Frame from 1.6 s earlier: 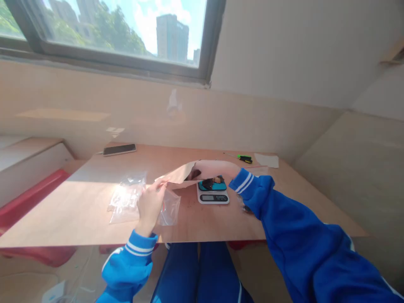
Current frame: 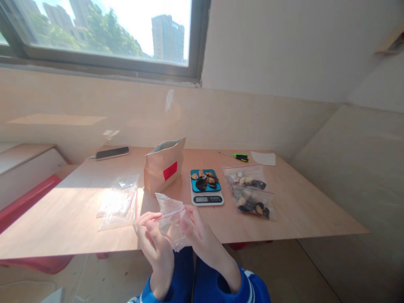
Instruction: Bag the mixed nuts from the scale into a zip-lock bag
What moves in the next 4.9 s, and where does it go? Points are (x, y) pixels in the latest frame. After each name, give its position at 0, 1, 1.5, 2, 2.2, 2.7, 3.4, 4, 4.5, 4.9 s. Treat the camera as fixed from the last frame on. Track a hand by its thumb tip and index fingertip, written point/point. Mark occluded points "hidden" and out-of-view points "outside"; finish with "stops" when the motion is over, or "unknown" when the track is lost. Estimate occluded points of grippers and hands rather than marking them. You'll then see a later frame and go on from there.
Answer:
clear zip-lock bag: (173, 222) (185, 209) (181, 190) (182, 195) (181, 196) (184, 198) (186, 195) (181, 196) (185, 197) (186, 200)
portion of mixed nuts: (205, 180) (205, 180) (206, 182) (205, 181) (205, 181) (203, 180) (202, 180) (205, 180) (196, 177) (183, 204)
left hand: (148, 224)/(157, 216) (169, 210)/(170, 200) (173, 192)/(168, 180) (175, 195)/(171, 185) (174, 195)/(171, 185) (176, 196)/(173, 187) (178, 191)/(176, 184) (173, 193)/(171, 186) (178, 193)/(176, 185) (177, 192)/(177, 188)
right hand: (181, 222)/(178, 211) (201, 210)/(197, 208) (210, 189)/(208, 173) (211, 187)/(206, 175) (211, 184)/(206, 179) (213, 176)/(210, 175) (203, 174)/(198, 173) (204, 186)/(202, 175) (192, 182)/(190, 163) (202, 175)/(199, 167)

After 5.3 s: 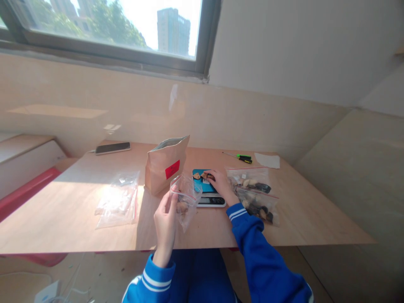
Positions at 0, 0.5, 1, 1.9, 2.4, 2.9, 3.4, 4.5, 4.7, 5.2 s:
clear zip-lock bag: (186, 201) (187, 201) (182, 205) (178, 203) (196, 206) (194, 219) (196, 222) (194, 222) (194, 225) (190, 224)
portion of mixed nuts: (182, 207) (184, 208) (179, 211) (176, 209) (195, 212) (190, 224) (188, 226) (186, 229) stops
left hand: (176, 194)/(176, 187) (177, 195)/(178, 188) (170, 196)/(171, 190) (167, 198)/(170, 192) (182, 207)/(182, 194) (171, 200)/(173, 199) (169, 205)/(169, 204) (168, 209)/(171, 207) (167, 209)/(169, 210) (164, 212)/(166, 209)
right hand: (208, 178)/(203, 174) (204, 171)/(202, 166) (197, 177)/(193, 171) (198, 183)/(194, 176) (209, 205)/(210, 197) (221, 213)/(207, 203) (226, 209)/(218, 207) (219, 212)/(214, 206) (215, 213)/(210, 210) (213, 213)/(210, 212)

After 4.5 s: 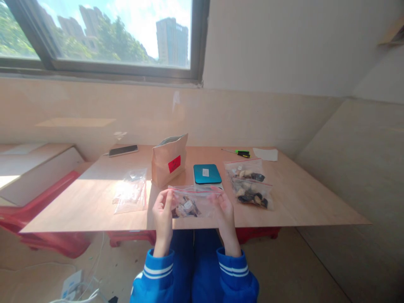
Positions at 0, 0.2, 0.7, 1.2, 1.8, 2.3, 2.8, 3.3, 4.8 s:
left hand: (171, 192)/(173, 192) (170, 191)/(172, 194) (167, 193)/(170, 193) (177, 196)/(179, 194) (185, 199)/(184, 196) (186, 201)/(186, 197) (188, 200)/(187, 198) (187, 201)/(186, 199) (175, 201)/(176, 200)
right hand: (213, 193)/(210, 190) (210, 195)/(207, 194) (209, 195)/(206, 195) (191, 197)/(189, 196) (192, 198)/(191, 200) (194, 197)/(191, 199) (196, 196)/(192, 201) (196, 195)/(192, 201) (195, 203)/(191, 200)

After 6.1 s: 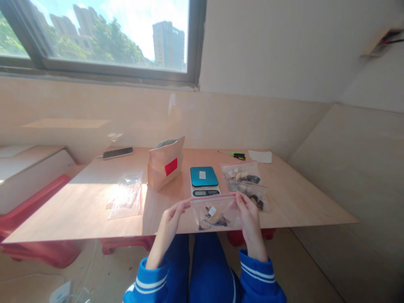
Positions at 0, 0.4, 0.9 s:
clear zip-lock bag: (215, 213) (248, 200) (247, 200)
portion of mixed nuts: (213, 219) (245, 203) (244, 202)
left hand: (184, 201)/(190, 202) (168, 199)/(176, 200) (155, 185)/(153, 178)
right hand: (239, 193)/(233, 194) (271, 190)/(283, 192) (241, 195)/(249, 188)

